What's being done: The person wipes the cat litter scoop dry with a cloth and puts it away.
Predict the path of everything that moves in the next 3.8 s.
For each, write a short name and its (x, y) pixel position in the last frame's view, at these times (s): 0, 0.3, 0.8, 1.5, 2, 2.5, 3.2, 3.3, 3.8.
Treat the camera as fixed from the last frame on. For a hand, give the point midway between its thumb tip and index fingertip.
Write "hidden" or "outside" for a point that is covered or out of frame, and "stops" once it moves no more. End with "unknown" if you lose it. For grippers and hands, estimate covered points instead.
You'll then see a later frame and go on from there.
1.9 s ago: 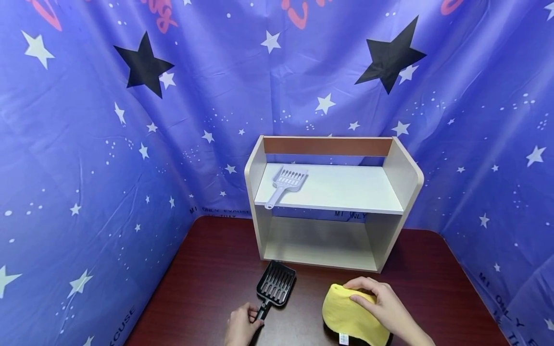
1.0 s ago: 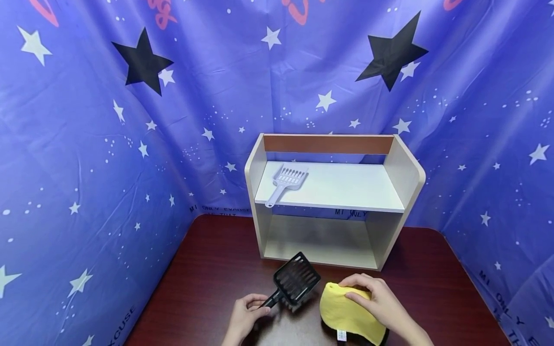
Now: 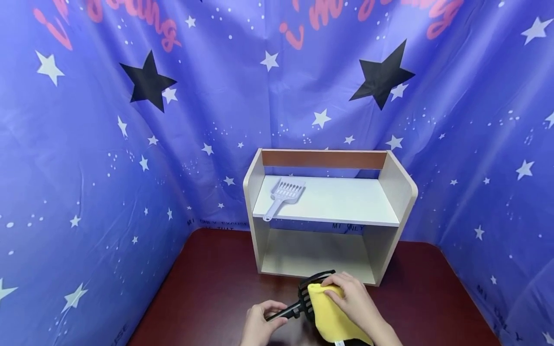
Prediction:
yellow cloth: (338, 316) (333, 314) (338, 311) (345, 309) (338, 312) (334, 312) (355, 304) (356, 302) (351, 287)
right hand: (328, 291) (329, 287) (336, 284) (344, 282) (335, 292) (331, 288) (357, 281) (361, 278) (354, 265)

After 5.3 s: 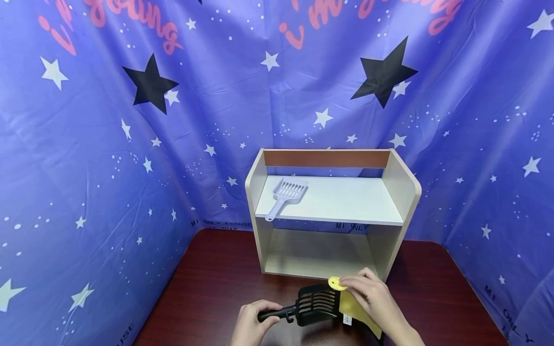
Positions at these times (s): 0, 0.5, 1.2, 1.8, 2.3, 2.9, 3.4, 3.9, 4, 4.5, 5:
black litter scoop: (307, 307) (316, 316) (307, 310) (316, 319) (313, 315) (304, 308) (300, 306) (301, 303) stops
yellow cloth: (356, 307) (345, 298) (354, 309) (349, 308) (354, 319) (355, 318) (358, 320) (358, 317) (357, 317) (357, 318) (366, 321)
right hand: (348, 289) (338, 286) (346, 293) (340, 290) (339, 300) (347, 299) (352, 301) (354, 295) (351, 296) (351, 300) (361, 300)

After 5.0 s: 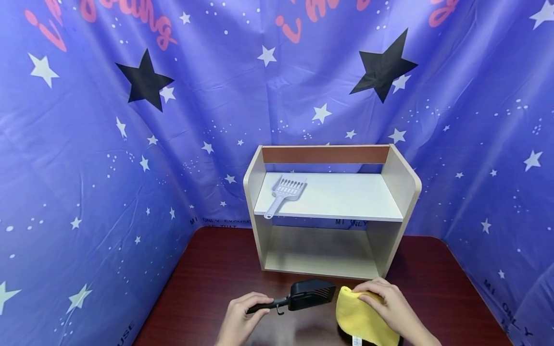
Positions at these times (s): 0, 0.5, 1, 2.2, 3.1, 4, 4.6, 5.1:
black litter scoop: (299, 298) (298, 297) (298, 296) (299, 295) (299, 294) (309, 269) (317, 206) (323, 195)
yellow cloth: (366, 318) (387, 325) (404, 332) (405, 321) (400, 318) stops
left hand: (276, 309) (274, 308) (274, 308) (275, 307) (275, 307) (283, 280) (298, 235) (318, 217)
right hand: (361, 297) (381, 304) (399, 317) (400, 297) (399, 296) (403, 295) (399, 299) (402, 304)

